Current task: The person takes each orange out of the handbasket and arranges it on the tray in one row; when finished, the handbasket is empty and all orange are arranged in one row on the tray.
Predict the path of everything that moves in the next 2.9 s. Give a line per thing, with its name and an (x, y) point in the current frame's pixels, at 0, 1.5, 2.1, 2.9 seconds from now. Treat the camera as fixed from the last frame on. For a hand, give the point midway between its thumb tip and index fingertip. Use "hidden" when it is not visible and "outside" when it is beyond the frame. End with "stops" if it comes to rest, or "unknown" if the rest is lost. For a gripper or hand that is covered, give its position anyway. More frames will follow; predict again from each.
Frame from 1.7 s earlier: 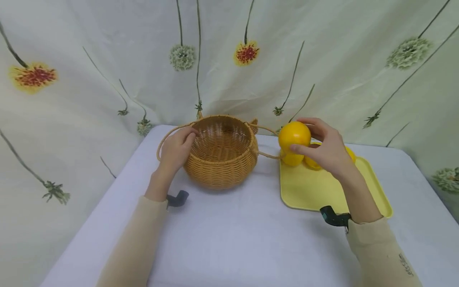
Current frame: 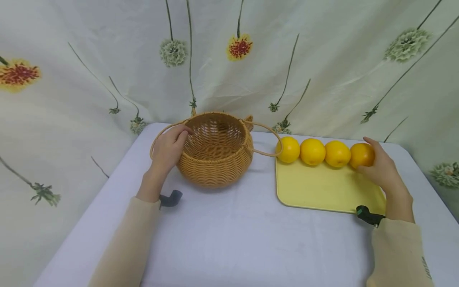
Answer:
right hand: (352, 152) (366, 152) (371, 151) unknown

